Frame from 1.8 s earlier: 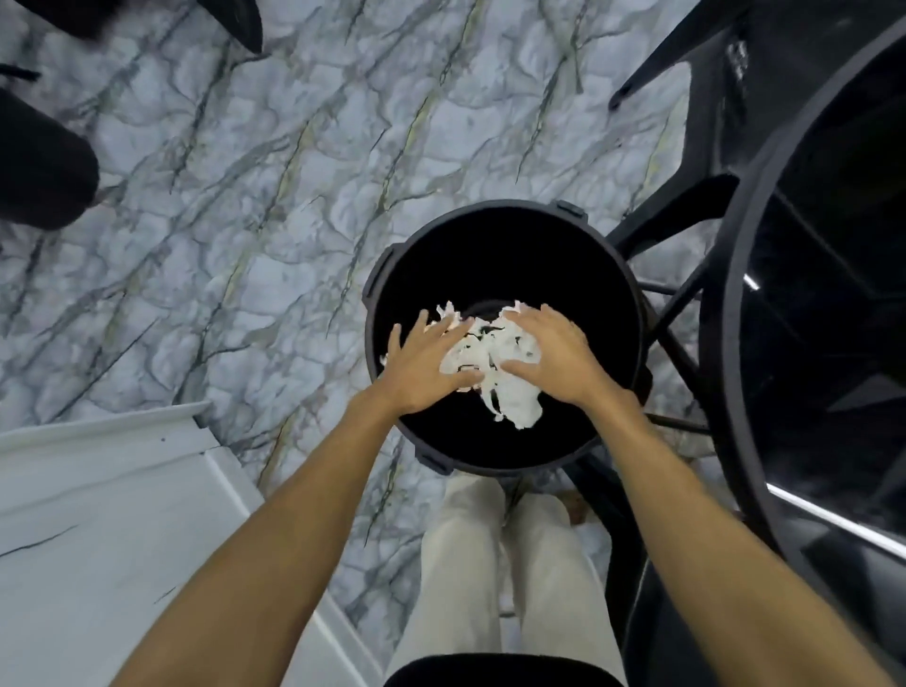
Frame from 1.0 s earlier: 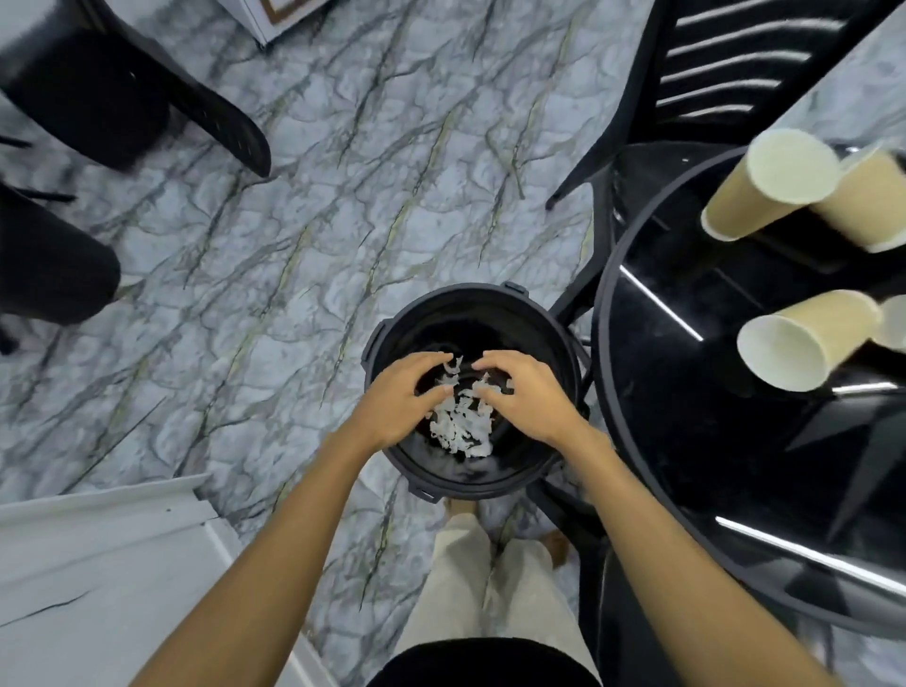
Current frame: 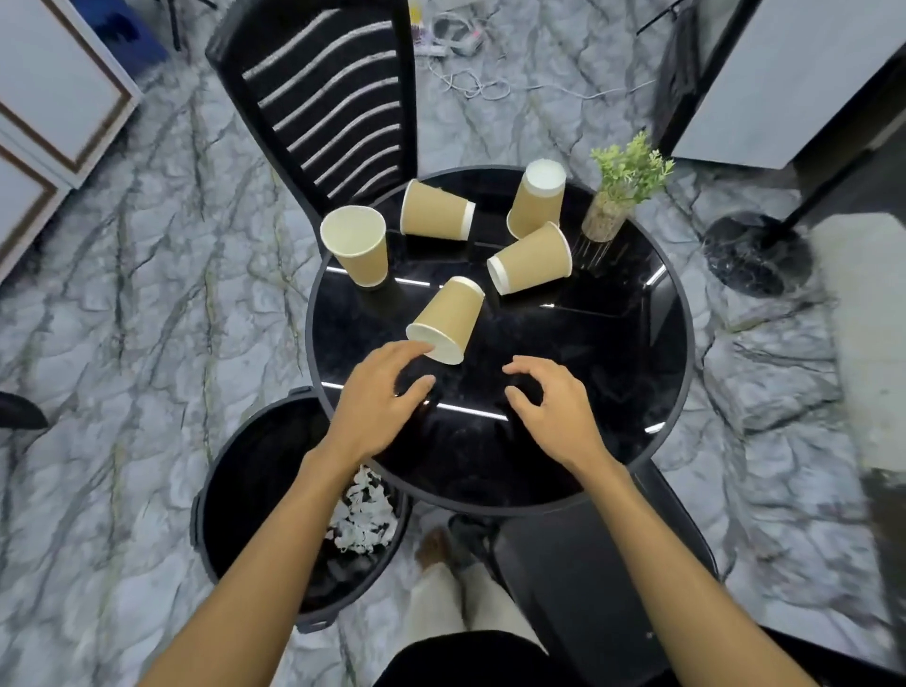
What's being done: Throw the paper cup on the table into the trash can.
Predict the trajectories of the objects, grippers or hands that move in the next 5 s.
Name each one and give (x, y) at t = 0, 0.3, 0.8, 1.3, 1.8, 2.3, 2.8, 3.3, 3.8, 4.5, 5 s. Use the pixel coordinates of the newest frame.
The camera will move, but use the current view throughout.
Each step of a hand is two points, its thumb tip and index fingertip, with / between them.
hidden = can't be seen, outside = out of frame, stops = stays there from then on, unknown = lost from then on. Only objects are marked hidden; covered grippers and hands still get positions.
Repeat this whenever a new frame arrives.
brown paper cup: (446, 319) (446, 319) (456, 321) (435, 332) (335, 389) (219, 509) (326, 527) (359, 496) stops
brown paper cup: (531, 261) (531, 261) (527, 278) (530, 288) (432, 345) (309, 417) (363, 487) (358, 456) stops
left hand: (431, 376)/(432, 345) (452, 320)/(451, 290) (472, 324)/(465, 285) (448, 329)/(443, 288) (342, 400)/(324, 356) (188, 519)/(160, 492) (268, 541)/(257, 518) (231, 498)/(221, 468) (379, 416)/(369, 376) (351, 295)/(346, 265) (392, 241)/(367, 193)
right hand: (509, 388)/(502, 368) (517, 324)/(516, 302) (501, 270)/(515, 245) (495, 285)/(510, 259) (387, 380)/(394, 340) (216, 486)/(216, 440) (307, 530)/(304, 504) (260, 486)/(255, 458) (438, 407)/(436, 378) (444, 296)/(442, 271) (431, 231)/(433, 189)

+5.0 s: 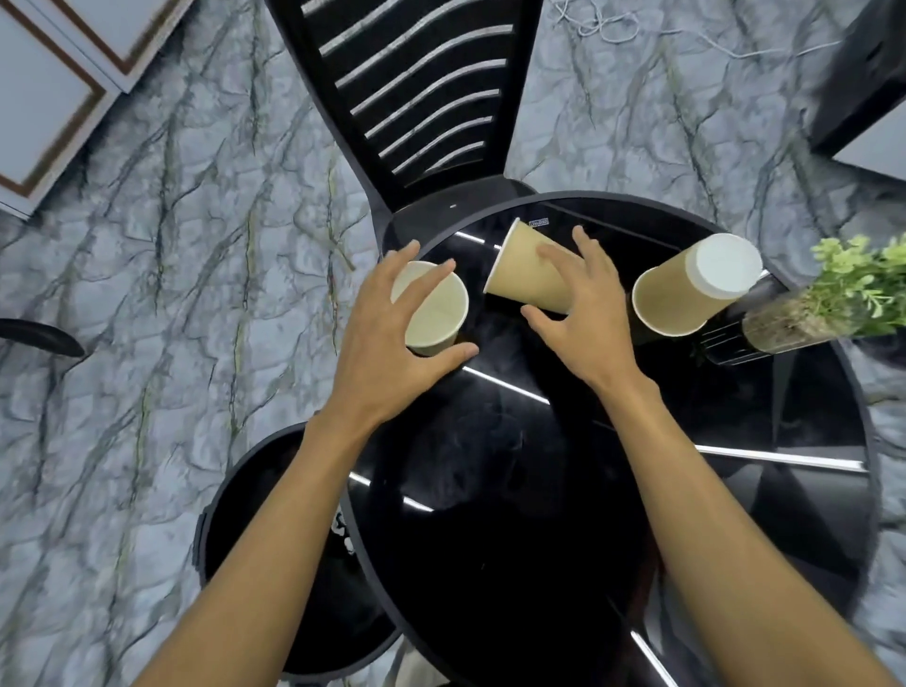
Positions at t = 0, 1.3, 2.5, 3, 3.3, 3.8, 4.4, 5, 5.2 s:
brown paper cup: (428, 307) (229, 538) (304, 527) stops
brown paper cup: (535, 269) (364, 426) (389, 489) stops
brown paper cup: (695, 286) (695, 286) (695, 286) (695, 286) (695, 286) (695, 286) (688, 282) (653, 338) (583, 382)
left hand: (475, 343)/(450, 261) (219, 676)/(178, 599) (190, 625)/(176, 582) (333, 566)/(317, 502) (491, 492)/(480, 428) (551, 373)/(547, 327) (548, 372)/(546, 325) (547, 381)/(542, 331) (480, 424)/(473, 369)
right hand: (527, 308)/(543, 245) (317, 600)/(312, 523) (257, 589)/(258, 542) (409, 564)/(412, 507) (569, 521)/(580, 471) (682, 366)/(731, 319) (675, 304)/(716, 262) (637, 361)/(678, 313) (568, 407)/(603, 352)

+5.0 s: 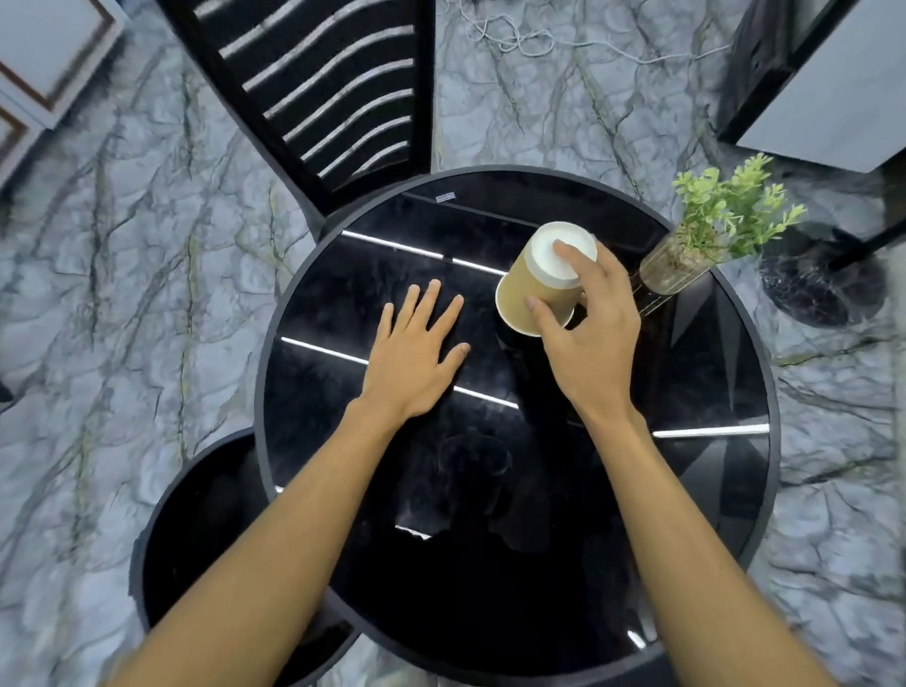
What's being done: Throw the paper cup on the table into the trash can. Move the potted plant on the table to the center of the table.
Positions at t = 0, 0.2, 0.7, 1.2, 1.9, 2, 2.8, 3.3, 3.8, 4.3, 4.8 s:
brown paper cup: (545, 278) (475, 319) (131, 533) (165, 618) (188, 682) (188, 682) hidden hidden hidden hidden hidden
small potted plant: (711, 229) (711, 229) (711, 229) (711, 229) (711, 229) (711, 229) (711, 229) (711, 229) (714, 219) (703, 225) (595, 279)
left hand: (462, 340)/(455, 293) (395, 383)/(385, 332) (142, 649)/(125, 600) outside (29, 655)/(35, 608) (51, 608)/(56, 558) (466, 382)/(466, 331) (482, 324)/(480, 288) (483, 323)/(483, 289) (483, 323)/(481, 288) (451, 358)/(453, 314)
right hand: (531, 299)/(560, 248) (465, 344)/(489, 285) (162, 547)/(152, 474) (193, 633)/(186, 594) (124, 563)/(107, 534) (141, 539)/(120, 510) (633, 381)/(665, 348) (656, 280)/(724, 257) (672, 243)/(728, 246) (667, 255)/(721, 252) (564, 323)/(623, 304)

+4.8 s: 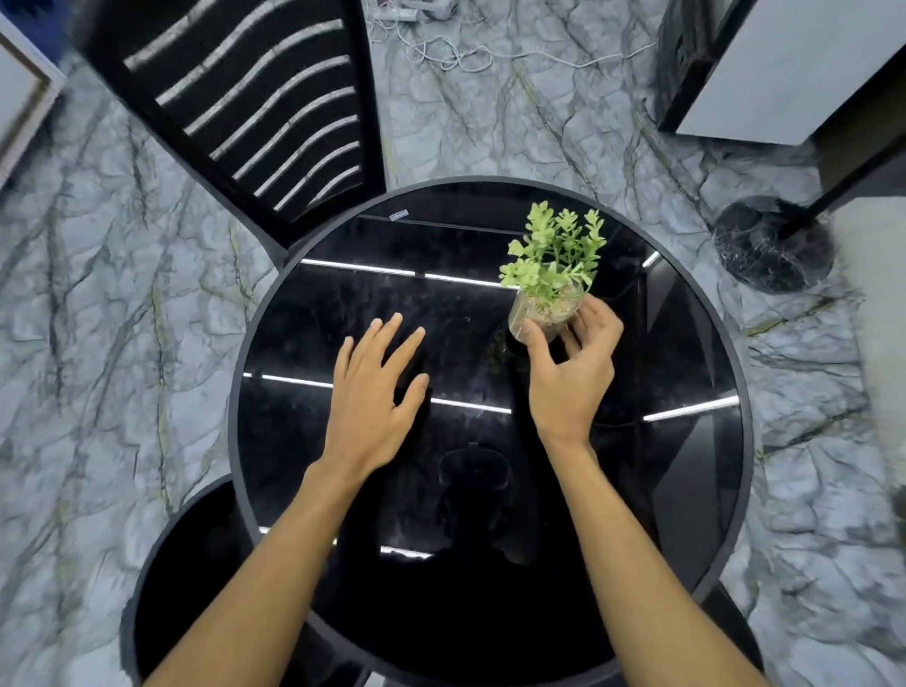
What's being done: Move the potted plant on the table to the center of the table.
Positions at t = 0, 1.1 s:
small potted plant: (549, 276) (488, 341)
left hand: (421, 372)/(418, 328) (390, 427)/(388, 380)
right hand: (526, 322)/(579, 297) (464, 387)/(515, 357)

